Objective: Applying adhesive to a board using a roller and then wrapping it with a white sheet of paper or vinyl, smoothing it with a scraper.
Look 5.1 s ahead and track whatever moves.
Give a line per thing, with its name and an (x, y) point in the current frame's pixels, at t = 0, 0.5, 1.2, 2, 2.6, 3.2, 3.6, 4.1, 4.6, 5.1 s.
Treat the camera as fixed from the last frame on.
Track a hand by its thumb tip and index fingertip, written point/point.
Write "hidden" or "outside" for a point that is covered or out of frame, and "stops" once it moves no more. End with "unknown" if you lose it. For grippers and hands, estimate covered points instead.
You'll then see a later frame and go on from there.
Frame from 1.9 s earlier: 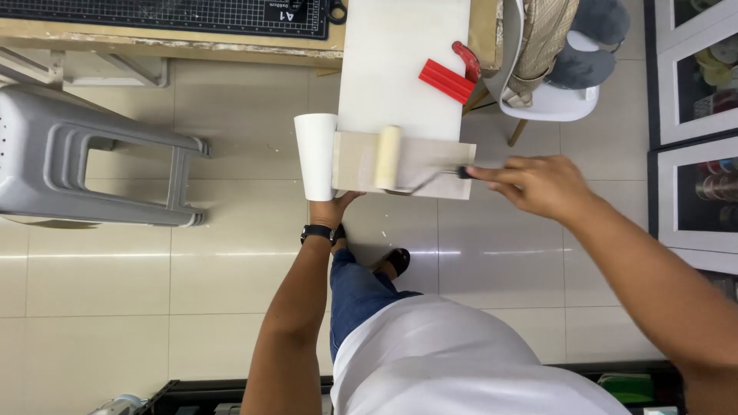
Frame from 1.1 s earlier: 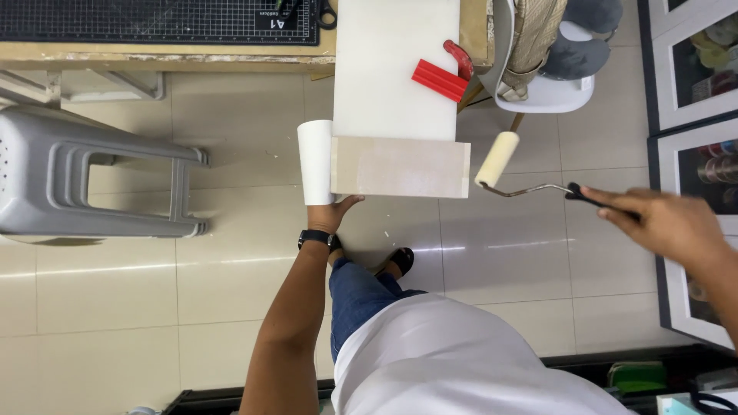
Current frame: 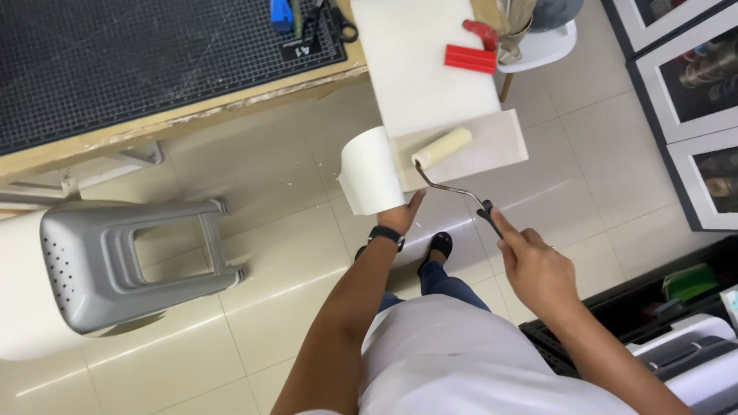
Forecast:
small paint roller with black handle: (452, 179) (436, 192) (428, 167) (448, 234) (471, 191) (513, 163) (476, 154) (456, 157) (560, 131) (564, 137)
long white paper sheet: (371, 171) (382, 175) (384, 176) (383, 178) (371, 173) (367, 179) (363, 177) (362, 180) (357, 184) (351, 183)
left hand: (422, 194)/(392, 172) (424, 197)/(401, 175) (428, 196)/(402, 175) (422, 206)/(399, 200) (422, 229)/(401, 206) (427, 215)/(402, 205) (417, 193)/(409, 189) (415, 192)/(393, 181) (422, 191)/(404, 184) (423, 190)/(402, 176)
right hand: (504, 245)/(493, 216) (455, 260)/(454, 231) (444, 227)/(443, 200) (477, 289)/(475, 258) (555, 213)/(529, 190) (607, 144)/(573, 131) (571, 123)/(537, 118) (546, 120)/(514, 121) (669, 104)/(635, 91) (676, 113)/(649, 99)

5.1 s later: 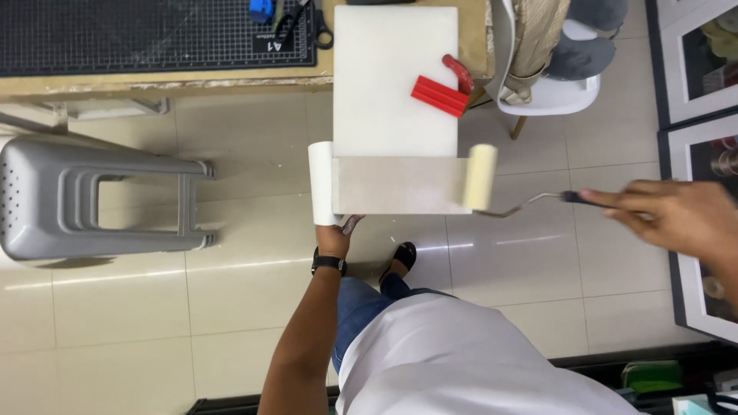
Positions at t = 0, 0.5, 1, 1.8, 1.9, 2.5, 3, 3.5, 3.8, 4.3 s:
small paint roller with black handle: (514, 198) (532, 219) (553, 175) outside outside outside stops
long white paper sheet: (322, 182) (315, 183) (325, 183) (357, 192) stops
left hand: (360, 213)/(344, 193) (361, 216)/(351, 210) (363, 231)/(346, 221) (68, 250)/(44, 234) (53, 226)/(26, 207) outside outside outside outside outside
right hand: (607, 211)/(583, 188) (625, 240)/(598, 220) (637, 218)/(626, 188) (381, 4)/outside (372, 12)/outside outside outside outside outside outside

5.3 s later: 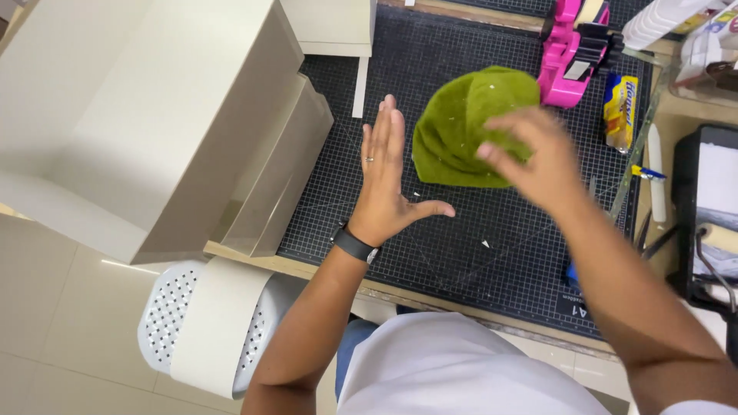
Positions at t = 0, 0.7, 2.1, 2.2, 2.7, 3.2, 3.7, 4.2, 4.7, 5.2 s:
long white paper sheet: (544, 397) (544, 397) (540, 381) (539, 384) outside outside outside outside stops
green cloth: (473, 127) (468, 182) (468, 182) (468, 182) (468, 182) (468, 182) (468, 182) (468, 182) hidden hidden
left hand: (457, 214)/(396, 116) outside/(423, 318) outside outside outside outside outside stops
right hand: (484, 147)/(486, 127) (421, 380)/(433, 349) outside outside outside outside outside outside outside outside

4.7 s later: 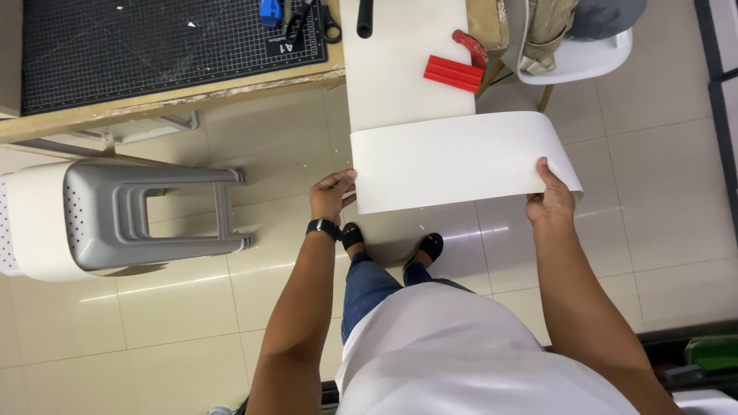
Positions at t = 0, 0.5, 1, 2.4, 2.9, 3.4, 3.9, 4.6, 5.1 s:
long white paper sheet: (457, 161) (461, 160) (435, 163) (427, 166) (413, 172) (415, 167) stops
red plastic scraper: (453, 74) (453, 74) (453, 74) (445, 73) (448, 74) (369, 159) (365, 207) (366, 157) (492, 154)
left hand: (356, 174)/(353, 170) (356, 177)/(352, 170) (357, 173)/(352, 169) (348, 176)/(336, 166) (356, 178)/(351, 172) (356, 150)/(345, 150) (355, 147)/(345, 149) (345, 126)/(349, 144) (353, 182)/(356, 171)
right hand: (539, 157)/(546, 165) (537, 159)/(541, 166) (561, 215)/(531, 225) (453, 87)/(448, 69) (447, 82)/(445, 63) (376, 164)/(364, 155) (366, 202)/(358, 199) (371, 160)/(362, 152) (483, 167)/(499, 146)

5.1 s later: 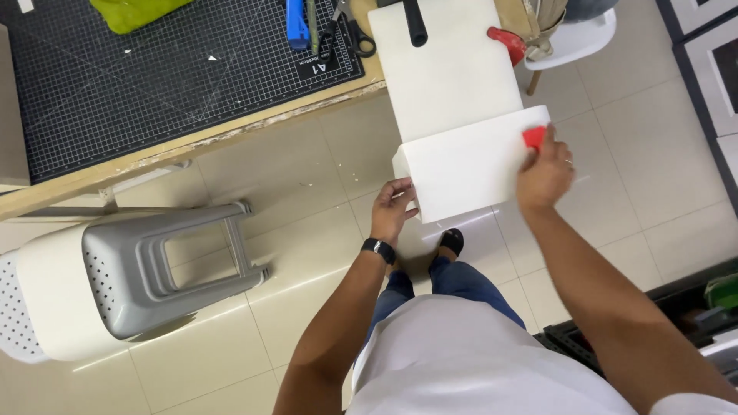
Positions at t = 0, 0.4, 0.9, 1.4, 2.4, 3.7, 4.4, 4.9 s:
long white paper sheet: (475, 164) (472, 162) (473, 161) (485, 157) (489, 159) (485, 157) (474, 158) (491, 155)
red plastic scraper: (535, 138) (530, 127) (536, 144) (479, 168) (440, 193) (409, 198) (544, 132) (414, 153)
left hand: (412, 191)/(410, 180) (409, 192)/(408, 179) (410, 194)/(408, 181) (439, 205)/(425, 180) (443, 209)/(408, 168) (429, 199)/(394, 175) (437, 212)/(400, 174) (438, 211)/(400, 176)
right hand: (534, 152)/(551, 129) (528, 143)/(542, 119) (533, 162)/(548, 141) (483, 191)/(485, 180) (450, 210)/(441, 186) (419, 211)/(413, 188) (540, 146)/(557, 123) (425, 156)/(414, 146)

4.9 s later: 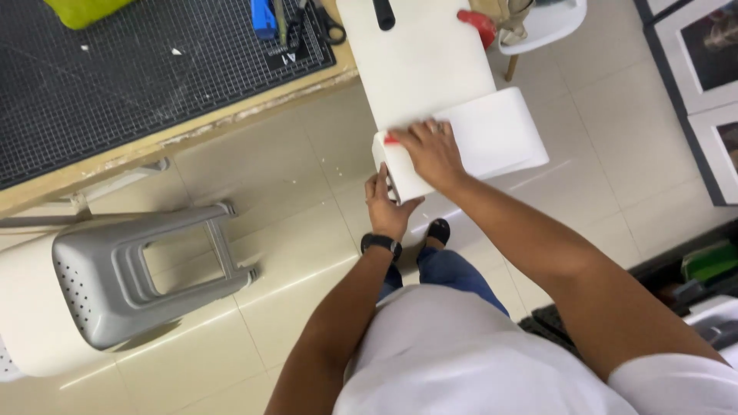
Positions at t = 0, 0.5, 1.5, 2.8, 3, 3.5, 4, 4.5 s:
long white paper sheet: (470, 138) (463, 139) (459, 143) (456, 145) (458, 141) (463, 141) (437, 143) (447, 150)
red plastic scraper: (393, 139) (391, 174) (446, 124) (480, 150) (447, 158) (528, 154) (513, 168) (495, 136)
left hand: (420, 197)/(381, 164) (416, 198)/(381, 167) (417, 200)/(378, 165) (419, 196)/(376, 164) (419, 194)/(376, 161) (425, 208)/(384, 147) (485, 157)/(505, 146) (469, 186)/(475, 152)
right hand: (404, 142)/(393, 133) (407, 178)/(396, 171) (460, 142)/(462, 126) (485, 169)/(491, 150) (450, 176)/(449, 165) (520, 159)/(535, 144) (509, 175)/(516, 146) (510, 139)/(499, 133)

